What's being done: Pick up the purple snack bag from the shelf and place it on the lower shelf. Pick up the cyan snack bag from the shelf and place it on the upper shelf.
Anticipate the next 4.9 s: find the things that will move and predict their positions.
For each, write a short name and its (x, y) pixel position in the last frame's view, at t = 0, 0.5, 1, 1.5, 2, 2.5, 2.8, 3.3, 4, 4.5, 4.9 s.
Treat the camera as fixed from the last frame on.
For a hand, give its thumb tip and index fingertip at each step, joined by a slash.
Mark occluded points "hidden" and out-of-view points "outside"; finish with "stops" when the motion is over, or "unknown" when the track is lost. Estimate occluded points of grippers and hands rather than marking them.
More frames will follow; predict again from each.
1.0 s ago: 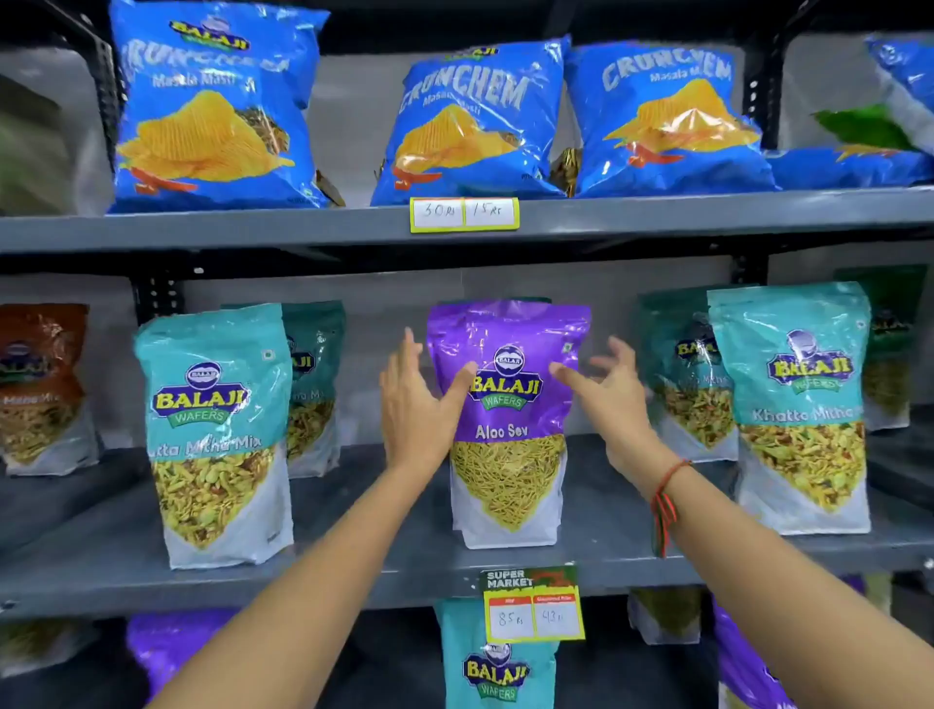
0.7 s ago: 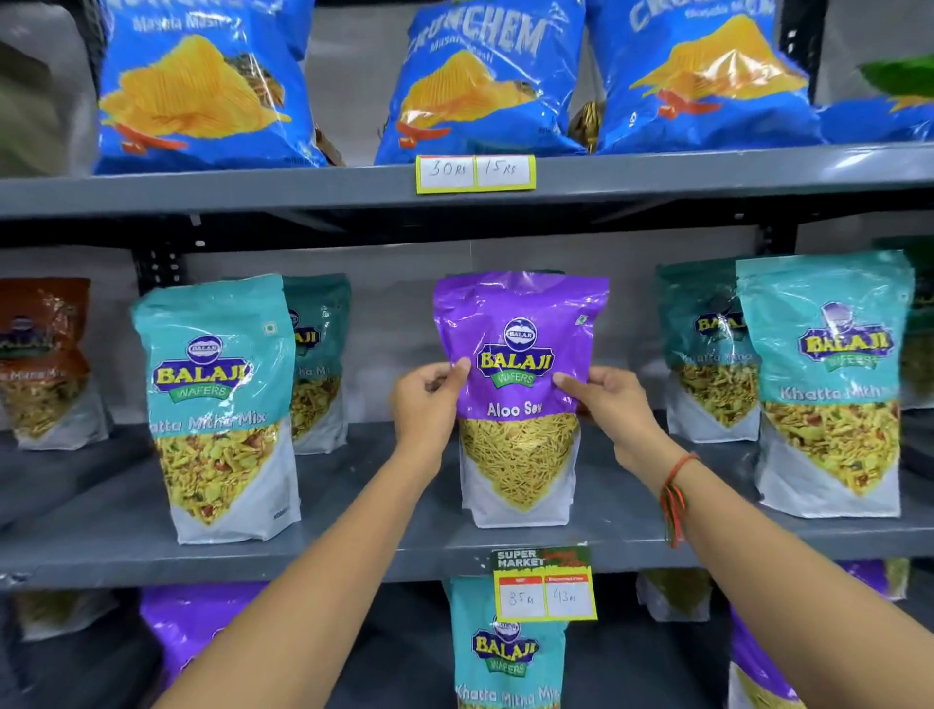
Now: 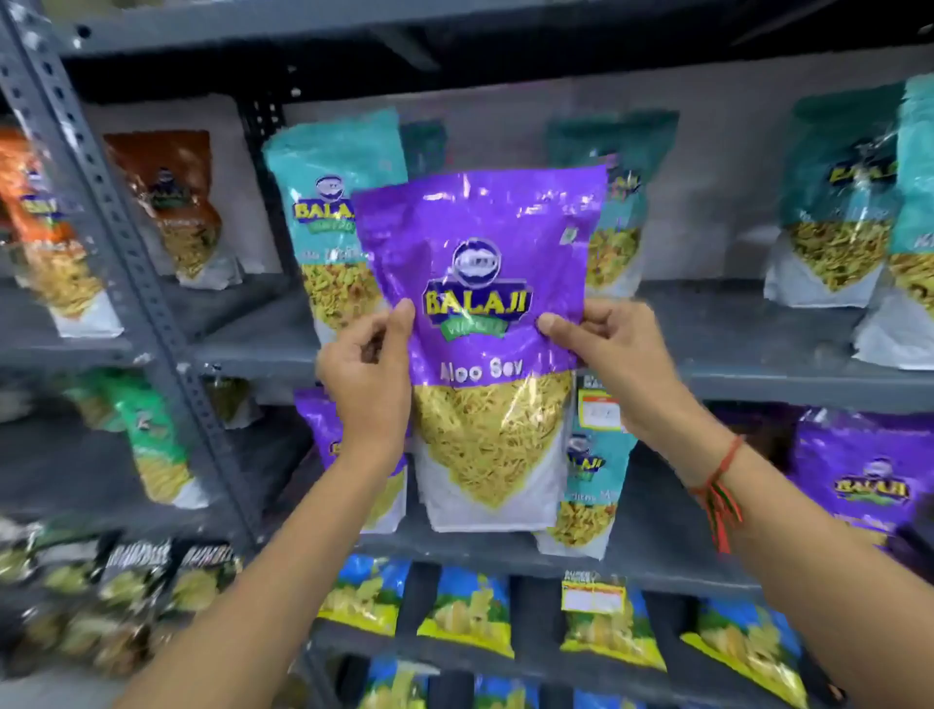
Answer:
purple Aloo Sev snack bag: (486, 351) (452, 481) (461, 470) stops
cyan Khatta Mitha snack bag: (587, 475) (587, 475) (587, 475) (587, 475) (581, 491) (605, 507) (618, 278) (591, 246) (590, 246) (621, 241) (625, 240)
left hand: (405, 302)/(415, 319) (398, 465)/(403, 484) (421, 464)/(423, 476) (531, 463)/(515, 447) (543, 482)/(528, 509) (543, 476)/(530, 516) (551, 248)/(551, 289) (545, 200)/(554, 213) (582, 344)/(547, 314) (611, 339)/(577, 303) (588, 330)/(546, 285)
right hand: (542, 325)/(533, 314) (478, 473)/(502, 489) (493, 458)/(501, 473) (616, 448)/(625, 456) (619, 488)/(642, 521) (667, 468)/(668, 503) (700, 236)/(707, 286) (655, 206)/(651, 244) (602, 347)/(612, 302) (633, 345)/(643, 300) (649, 301)/(705, 270)

